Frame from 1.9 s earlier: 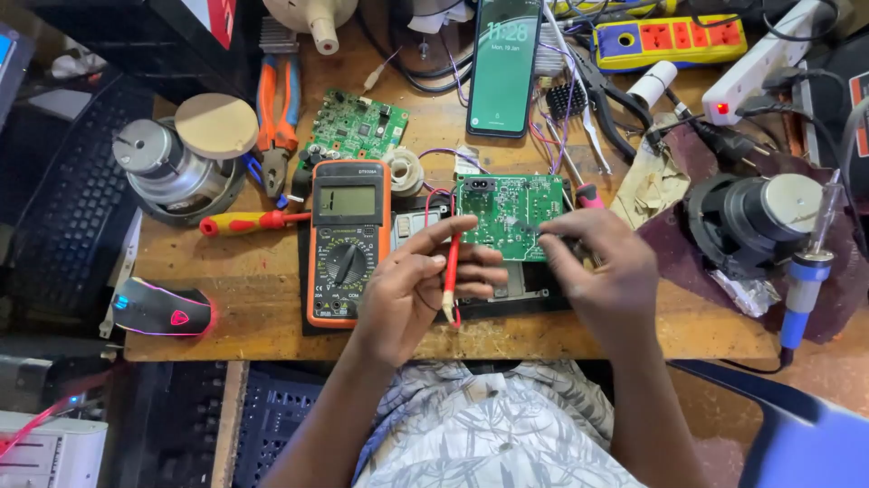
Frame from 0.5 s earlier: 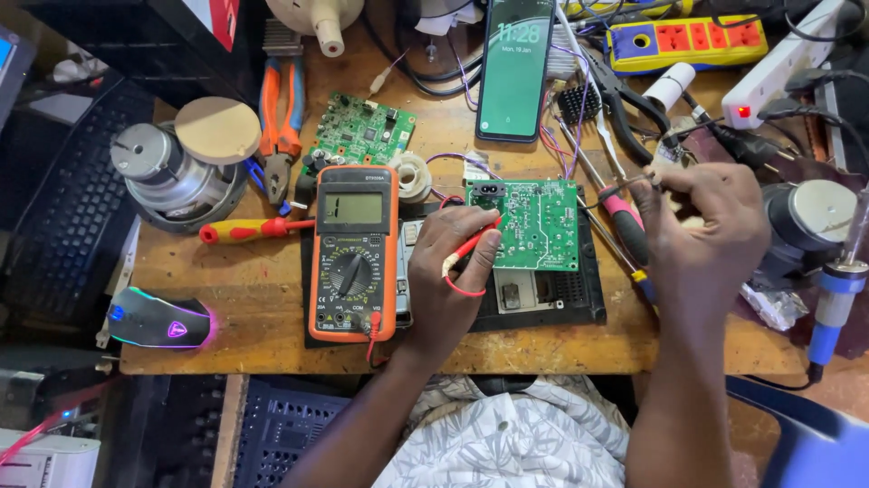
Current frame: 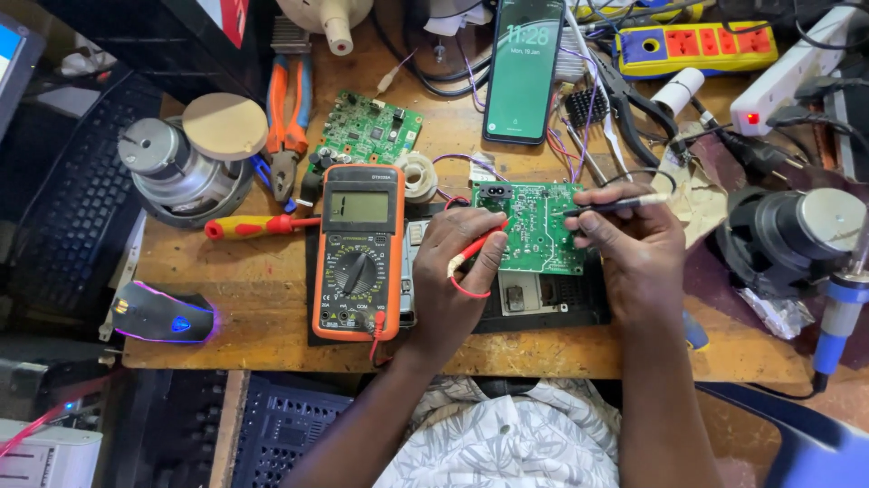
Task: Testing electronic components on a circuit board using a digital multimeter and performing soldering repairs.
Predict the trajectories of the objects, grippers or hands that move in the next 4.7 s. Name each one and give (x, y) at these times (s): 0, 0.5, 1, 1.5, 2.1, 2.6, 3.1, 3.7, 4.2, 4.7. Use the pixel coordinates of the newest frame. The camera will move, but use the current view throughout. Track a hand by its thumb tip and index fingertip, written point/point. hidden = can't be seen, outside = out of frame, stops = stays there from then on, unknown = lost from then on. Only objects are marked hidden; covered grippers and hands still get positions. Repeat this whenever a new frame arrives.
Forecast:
red multimeter probe: (474, 248) (477, 247) (480, 246) (478, 235) (491, 239) stops
black multimeter probe: (614, 206) (586, 224) stops
left hand: (502, 234)/(504, 214) (506, 234)/(507, 214) (508, 234)/(507, 213) (509, 223)/(506, 205) (522, 230)/(519, 211) stops
right hand: (583, 213)/(595, 202) (551, 223)/(567, 211) (569, 218)/(578, 206) stops

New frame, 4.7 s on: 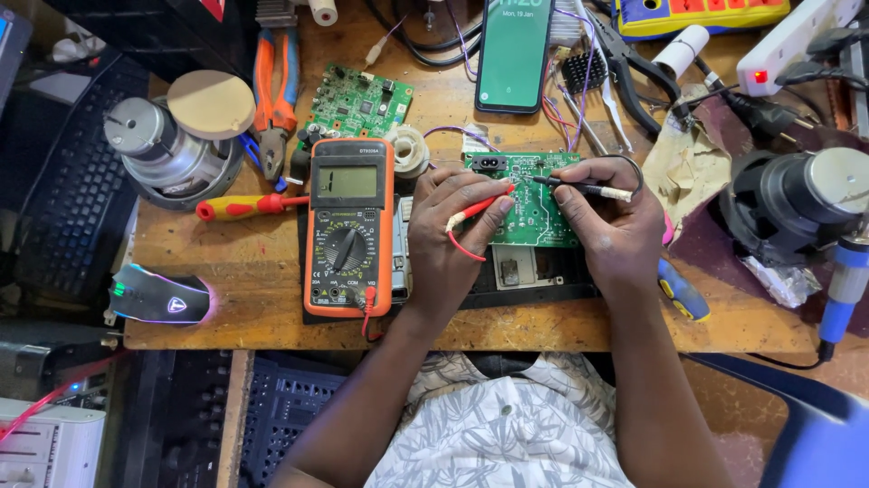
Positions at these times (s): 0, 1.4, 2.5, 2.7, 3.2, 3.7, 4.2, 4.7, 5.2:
left hand: (511, 198)/(509, 180) (511, 200)/(510, 189) (509, 198)/(509, 188) (509, 199)/(509, 189) (510, 199)/(510, 189) (509, 199)/(509, 189) (503, 202)/(499, 198) stops

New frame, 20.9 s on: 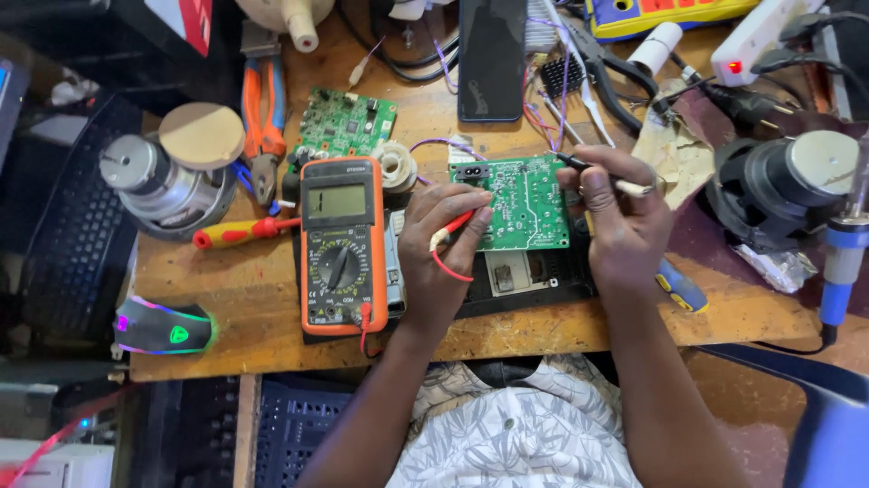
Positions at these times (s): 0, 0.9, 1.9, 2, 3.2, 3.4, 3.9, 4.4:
red multimeter probe: (459, 221) (489, 238) (487, 240) (486, 239) (482, 238) (477, 246) (486, 257) (492, 262)
black multimeter probe: (603, 176) (619, 184) (615, 182) (615, 183) (589, 193) (565, 211) (549, 219) (555, 234)
left hand: (493, 208)/(490, 196) (524, 232)/(524, 220) (521, 232)/(521, 223) (522, 233)/(522, 224) (520, 228)/(524, 214) (515, 226)/(523, 209) (521, 237)/(525, 223) (522, 247)/(528, 228)
right hand: (588, 169)/(580, 153) (598, 175)/(596, 174) (599, 171)/(597, 172) (602, 174)/(603, 174) (566, 193)/(564, 184) (539, 210)/(541, 199) outside/(867, 234) outside/(847, 20)

